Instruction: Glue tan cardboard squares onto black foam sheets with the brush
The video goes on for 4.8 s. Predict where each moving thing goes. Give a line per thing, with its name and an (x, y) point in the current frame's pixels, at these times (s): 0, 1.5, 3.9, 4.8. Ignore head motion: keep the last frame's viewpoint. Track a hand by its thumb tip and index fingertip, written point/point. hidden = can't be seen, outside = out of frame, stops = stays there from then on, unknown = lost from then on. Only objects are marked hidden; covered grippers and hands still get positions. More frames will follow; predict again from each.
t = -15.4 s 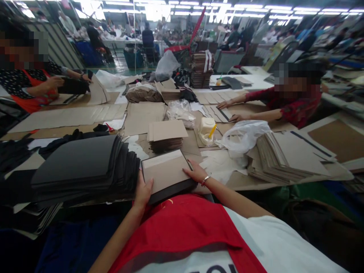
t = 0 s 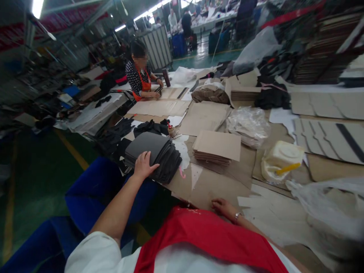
black foam sheet: (146, 146) (174, 159) (208, 186) (208, 186)
yellow-handled glue brush: (287, 168) (287, 168) hidden (241, 133)
left hand: (157, 162)/(149, 151) (187, 190)/(190, 182) (220, 165)/(225, 156) (219, 156)/(221, 153)
right hand: (213, 203)/(212, 203) (186, 170)/(185, 169) unknown

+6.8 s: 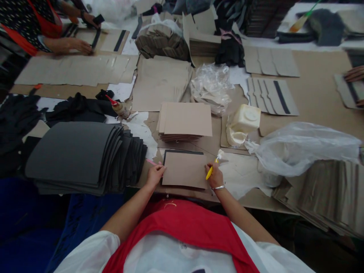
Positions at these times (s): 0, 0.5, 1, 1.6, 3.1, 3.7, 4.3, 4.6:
yellow-handled glue brush: (213, 168) (208, 163) (207, 162) (210, 159) (218, 178) (226, 177) (213, 159) (207, 153)
white strip: hidden hidden hidden hidden hidden (214, 180) (190, 162) (185, 154)
left hand: (166, 166)/(165, 170) (165, 163)/(164, 166) (166, 163)/(164, 167) (169, 164)/(172, 159) (182, 175)/(189, 171) (201, 184)/(203, 170) (183, 166)/(180, 167) (172, 154)/(169, 159)
right hand: (206, 166)/(207, 166) (201, 163)/(202, 163) (202, 163)/(202, 162) (202, 162)/(206, 159) (217, 176)/(216, 174) (216, 175)/(220, 174) (205, 159)/(206, 157) (200, 154)/(202, 152)

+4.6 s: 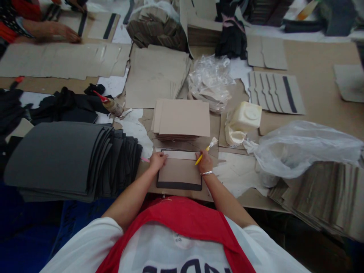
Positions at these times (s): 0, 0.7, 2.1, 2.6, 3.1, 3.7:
yellow-handled glue brush: (205, 153) (202, 153) (162, 182) (193, 178) (210, 171) (227, 134)
white strip: (181, 155) (180, 155) (175, 170) hidden hidden hidden
black foam sheet: (51, 154) (51, 154) (58, 156) (135, 190) (180, 175) (182, 176)
left hand: (167, 155)/(165, 159) (165, 154)/(163, 159) (19, 160)/outside (86, 213)/(83, 200) (162, 174)/(160, 176) (184, 156)/(188, 145)
right hand: (197, 154)/(200, 152) (195, 154)/(198, 152) (152, 187)/(149, 181) (181, 181)/(187, 172) (201, 169)/(205, 167) (230, 130)/(218, 127)

